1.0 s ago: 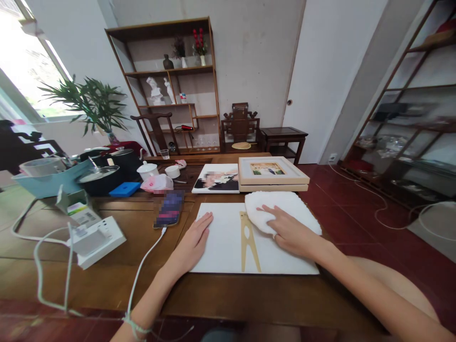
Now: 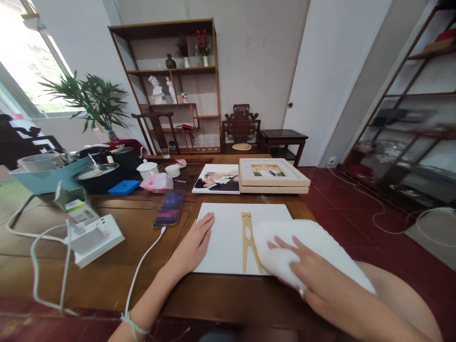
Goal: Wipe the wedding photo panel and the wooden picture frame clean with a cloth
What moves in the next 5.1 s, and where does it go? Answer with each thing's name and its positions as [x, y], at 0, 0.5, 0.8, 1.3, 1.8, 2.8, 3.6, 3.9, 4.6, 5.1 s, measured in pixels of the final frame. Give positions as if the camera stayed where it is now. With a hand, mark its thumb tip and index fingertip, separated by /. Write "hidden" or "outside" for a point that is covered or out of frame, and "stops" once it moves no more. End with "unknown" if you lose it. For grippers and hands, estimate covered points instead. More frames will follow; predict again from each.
white folded cloth: [306, 252] [282, 213] [286, 217] [300, 243] [284, 242] [276, 261] [255, 263] [250, 220] [255, 262] [238, 226]
right hand: [308, 285]/[283, 279] [267, 226]/[269, 231] [281, 232]/[274, 237] [303, 274]/[286, 275] [274, 273]/[265, 274] [262, 306]/[253, 299] [234, 311]/[232, 298] [243, 245]/[233, 240] [237, 315]/[231, 302] [224, 262]/[218, 257]

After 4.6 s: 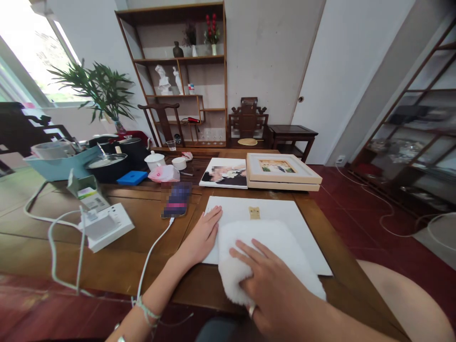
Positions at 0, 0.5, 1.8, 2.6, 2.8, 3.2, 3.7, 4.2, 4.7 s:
white folded cloth: [265, 256] [248, 220] [272, 200] [310, 242] [295, 211] [317, 245] [299, 216] [312, 240] [296, 217]
right hand: [248, 307]/[240, 293] [233, 255]/[227, 250] [249, 197]/[253, 202] [308, 275]/[296, 274] [278, 229]/[278, 231] [318, 280]/[295, 277] [285, 227]/[283, 227] [306, 270]/[287, 265] [277, 227]/[273, 226]

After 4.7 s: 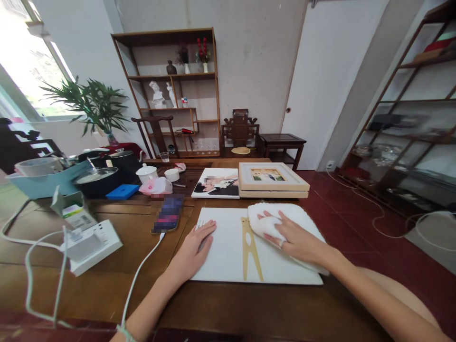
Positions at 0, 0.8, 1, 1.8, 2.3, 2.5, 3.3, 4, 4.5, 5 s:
white folded cloth: [285, 226] [296, 250] [275, 221] [270, 244] [270, 242] [276, 273] [247, 225] [249, 218] [261, 273] [241, 217]
right hand: [266, 238]/[264, 237] [276, 260]/[276, 264] [252, 220]/[254, 227] [254, 256]/[254, 259] [260, 269]/[249, 267] [274, 327]/[258, 321] [229, 245]/[230, 247] [233, 227]/[231, 229] [252, 316]/[248, 311] [220, 229]/[222, 230]

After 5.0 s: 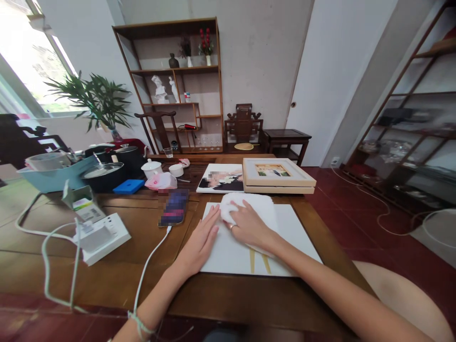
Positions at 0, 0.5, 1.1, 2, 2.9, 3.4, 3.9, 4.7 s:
white folded cloth: [248, 212] [258, 244] [225, 208] [305, 253] [305, 247] [292, 220] [317, 262] [275, 216]
left hand: [217, 228]/[223, 210] [221, 231]/[227, 220] stops
right hand: [227, 223]/[228, 224] [251, 271]/[259, 275] [208, 207]/[215, 208] [314, 288]/[307, 294] [321, 284]/[301, 288] [288, 235]/[281, 236] [329, 298]/[296, 292] [264, 231]/[254, 228]

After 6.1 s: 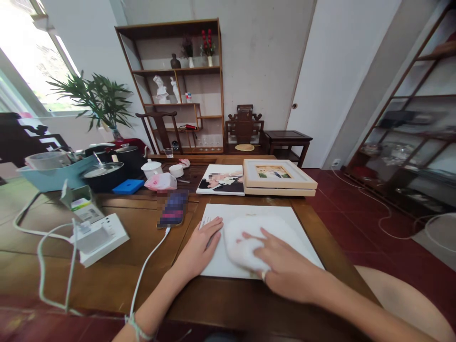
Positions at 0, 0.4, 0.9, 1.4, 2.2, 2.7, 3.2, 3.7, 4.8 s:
white folded cloth: [260, 242] [255, 215] [260, 242] [241, 237] [240, 208] [239, 207] [295, 221] [299, 228] [288, 215]
left hand: [221, 235]/[228, 226] [219, 234]/[228, 226] [220, 235]/[228, 226] [215, 229]/[220, 213] [220, 237]/[227, 227] stops
right hand: [260, 271]/[246, 267] [246, 236]/[235, 231] [265, 268]/[248, 266] [241, 273]/[227, 276] [229, 208]/[226, 213] [230, 210]/[227, 214] [292, 240]/[284, 239] [281, 243]/[283, 249] [274, 227]/[269, 227]

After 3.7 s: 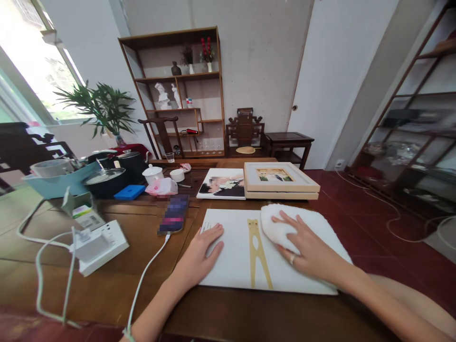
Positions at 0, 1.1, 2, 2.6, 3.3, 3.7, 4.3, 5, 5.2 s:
white folded cloth: [302, 234] [290, 220] [291, 223] [322, 284] [281, 231] [277, 258] [273, 254] [254, 228] [242, 260]
left hand: [222, 245]/[227, 231] [223, 244]/[228, 232] [223, 244]/[226, 231] [222, 243]/[227, 231] [222, 243]/[227, 231] [222, 242]/[228, 232] [221, 242]/[228, 231] [218, 238]/[224, 223] [216, 238]/[221, 220]
right hand: [283, 250]/[286, 256] [275, 233]/[271, 233] [271, 235]/[273, 237] [315, 323]/[304, 318] [260, 239]/[256, 242] [270, 293]/[262, 293] [253, 292]/[246, 286] [238, 246]/[233, 243] [245, 307]/[232, 302]

